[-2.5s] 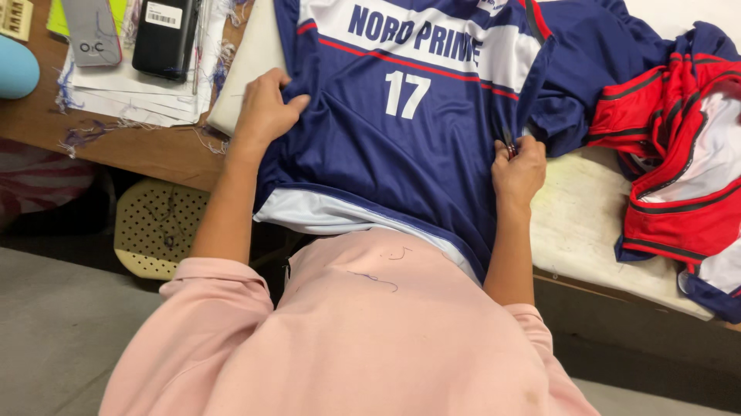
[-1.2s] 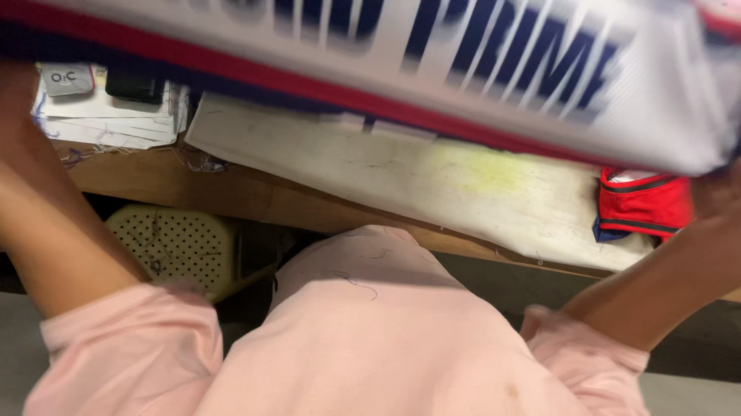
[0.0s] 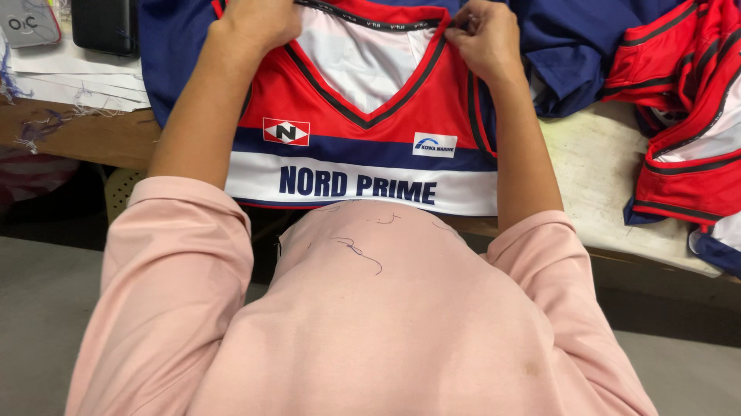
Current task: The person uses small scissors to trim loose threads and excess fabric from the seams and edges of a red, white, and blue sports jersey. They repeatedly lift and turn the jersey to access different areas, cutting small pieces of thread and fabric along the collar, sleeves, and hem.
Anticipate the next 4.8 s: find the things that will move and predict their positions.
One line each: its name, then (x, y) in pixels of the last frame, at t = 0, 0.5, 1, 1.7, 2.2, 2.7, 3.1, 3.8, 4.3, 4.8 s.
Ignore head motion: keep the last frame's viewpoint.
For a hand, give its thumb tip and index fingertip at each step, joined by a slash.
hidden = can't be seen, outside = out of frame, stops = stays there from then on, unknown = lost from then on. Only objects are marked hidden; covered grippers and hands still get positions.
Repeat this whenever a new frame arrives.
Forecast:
navy, red and white jersey number 17: (353, 133) (358, 127) (334, 124) (586, 191) (518, 8) outside hidden hidden hidden hidden
navy, red and white jersey number 4: (695, 168) (695, 168) (695, 168) (695, 168) (695, 168) outside outside (515, 118) (519, 98) (523, 100)
small dark thread scissors: (468, 23) (494, 18) hidden hidden (603, 226) (661, 159) (627, 157) (567, 153) (588, 153) (408, 148)
right hand: (451, 34)/(459, 24) (468, 32)/(478, 20) (423, 59)/(436, 36) (627, 206)/(671, 167) (582, 216)/(593, 200) (660, 150)/(671, 159) (640, 143)/(646, 146) (545, 151)/(570, 143) (558, 142)/(563, 149) (400, 155)/(412, 146)

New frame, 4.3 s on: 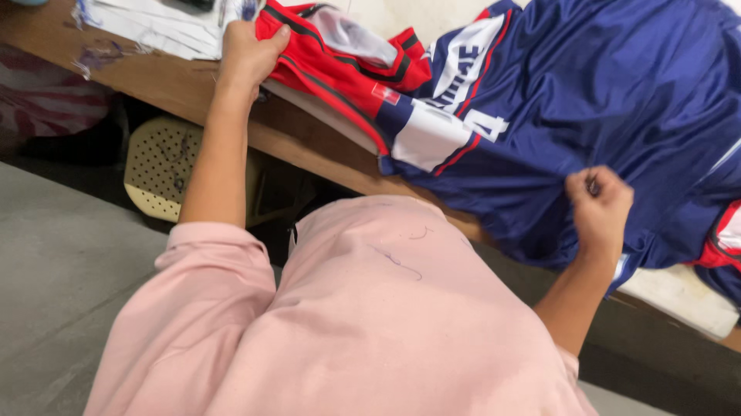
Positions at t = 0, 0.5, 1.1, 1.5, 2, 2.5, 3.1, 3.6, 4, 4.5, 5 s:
navy, red and white jersey number 4: (533, 121) (537, 124) (539, 127) (555, 128) (561, 134) (563, 132) (564, 132) (574, 125) (585, 128) (584, 123) (587, 122)
small dark thread scissors: (593, 186) (419, 155) (466, 153) (484, 153) (476, 160) (479, 159) (597, 138) (627, 138) (540, 150) (584, 150) (570, 153)
left hand: (288, 19)/(279, 22) (385, 143)/(404, 138) (436, 149)/(430, 142) (449, 151)/(446, 144) (450, 155)/(448, 150) (447, 150)/(447, 145) (348, 87)/(359, 61) (385, 84)/(399, 75) (409, 95)/(425, 54) (356, 80)/(383, 63) (322, 55)/(349, 32)
right hand: (566, 171)/(570, 178) (410, 161)/(423, 153) (433, 161)/(436, 152) (473, 152)/(480, 152) (465, 154)/(472, 160) (467, 152)/(472, 160) (592, 133)/(577, 142) (621, 130)/(609, 142) (529, 141)/(523, 157) (595, 131)/(593, 124) (530, 160)/(520, 144)

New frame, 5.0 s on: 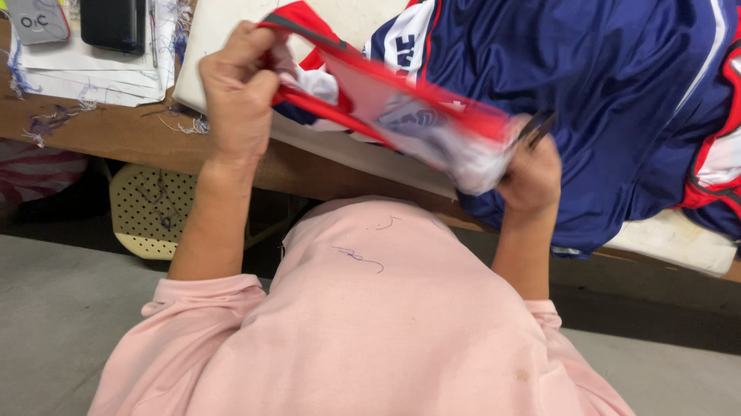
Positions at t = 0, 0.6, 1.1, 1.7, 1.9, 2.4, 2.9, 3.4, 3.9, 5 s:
navy, red and white jersey number 4: (533, 98) (495, 113) (546, 80) (495, 104) (500, 108) (496, 111) (494, 112) (492, 109) (488, 104) (498, 116)
small dark thread scissors: (535, 129) (545, 4) (485, 52) (416, 106) (447, 110) (414, 133) (431, 96) (429, 94) (419, 128) (447, 127)
left hand: (269, 74)/(287, 48) (347, 58)/(326, 48) (249, 25)/outside (323, 80)/(297, 30) (335, 94)/(347, 84) (367, 124)/(377, 96) (377, 147)/(380, 141) (389, 135)/(399, 129) (387, 130)/(396, 111) (387, 148)/(404, 135)
right hand: (497, 142)/(485, 128) (537, 11)/outside (670, 140)/(676, 133) (405, 108)/(429, 93) (420, 111)/(434, 104) (386, 137)/(395, 112) (402, 105)/(406, 113) (400, 103)/(411, 106) (404, 128)/(411, 129) (425, 122)/(433, 123)

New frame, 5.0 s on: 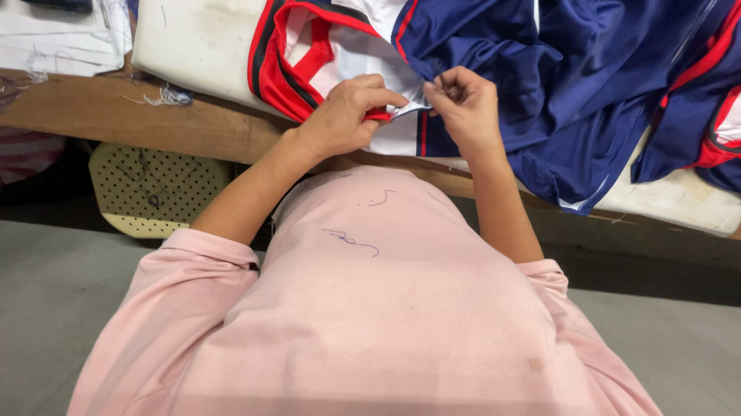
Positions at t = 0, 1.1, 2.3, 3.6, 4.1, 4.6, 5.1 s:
navy, red and white jersey number 4: (504, 75) (524, 73) (515, 69) stops
small dark thread scissors: (447, 90) (453, 89) (436, 102) (437, 99) (441, 98) (440, 102) (441, 104)
left hand: (382, 116)/(400, 101) (416, 105)/(410, 97) (406, 104)/(403, 90) (408, 101)/(402, 93) (411, 102)/(406, 95) (409, 108)/(410, 97) (411, 111)/(414, 97)
right hand: (422, 85)/(432, 87) (453, 85)/(454, 75) (426, 98)/(446, 96) (426, 95)/(441, 92) (428, 94)/(440, 94) (429, 98)/(442, 95) (428, 107)/(441, 99)

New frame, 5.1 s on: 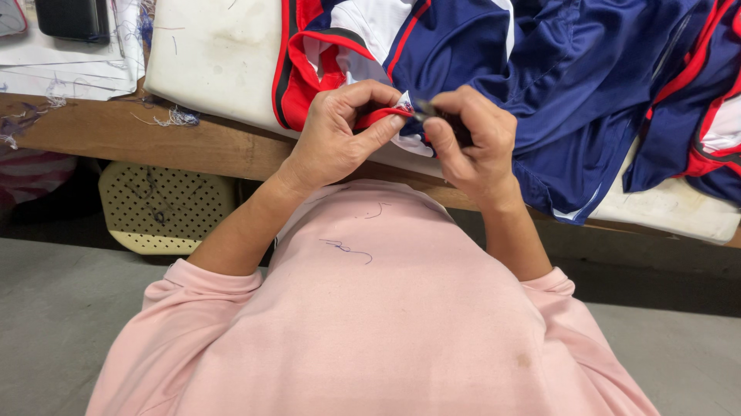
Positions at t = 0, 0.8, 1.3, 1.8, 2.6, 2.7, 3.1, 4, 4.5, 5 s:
navy, red and white jersey number 4: (504, 75) (514, 74) (509, 80) (494, 82) (473, 80) (472, 75) (482, 88) (498, 81) (507, 82) (498, 77)
small dark thread scissors: (433, 112) (445, 95) (437, 120) (401, 119) (509, 89) (507, 92) (391, 107) (429, 91) (463, 117) (420, 119)
left hand: (405, 120)/(407, 106) (409, 121)/(408, 108) (415, 128)/(418, 113) (334, 117)/(319, 89) (275, 108)/(271, 42) (274, 110)/(276, 53) (289, 119)/(291, 79) (326, 147)/(351, 138) (363, 96)/(363, 63) (367, 120)/(373, 24)
right hand: (420, 115)/(433, 107) (447, 102)/(453, 98) (431, 114)/(440, 118) (385, 122)/(403, 105) (478, 96)/(483, 94) (475, 99)/(479, 96) (370, 109)/(365, 96) (406, 92)/(394, 94) (435, 121)/(425, 117) (394, 131)/(389, 86)

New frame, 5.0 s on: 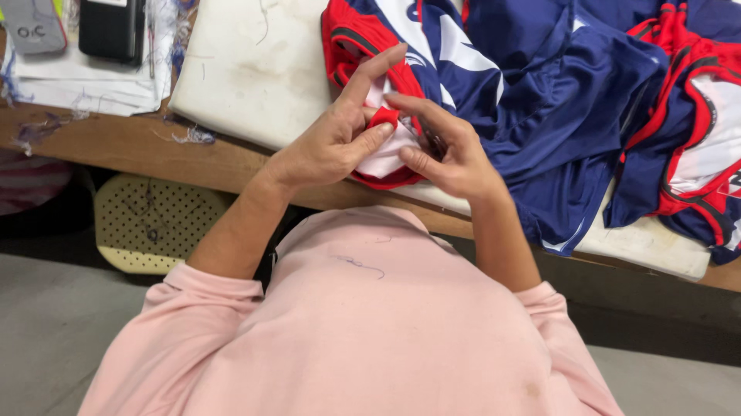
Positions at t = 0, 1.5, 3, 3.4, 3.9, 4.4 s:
navy, red and white jersey number 4: (504, 104) (512, 112) (513, 113) (512, 114) (505, 114) (500, 118)
small dark thread scissors: (431, 136) (462, 115) (431, 123) (437, 126) (454, 100) (518, 108)
left hand: (385, 133)/(398, 51) (409, 120)/(408, 111) (393, 109)/(405, 114) (397, 110)/(406, 113) (335, 179)/(341, 173) (378, 80)/(393, 63)
right hand: (406, 146)/(405, 105) (421, 122)/(424, 104) (415, 121)/(435, 119) (426, 116)/(438, 117) (435, 98)/(437, 104) (512, 117)/(488, 108)

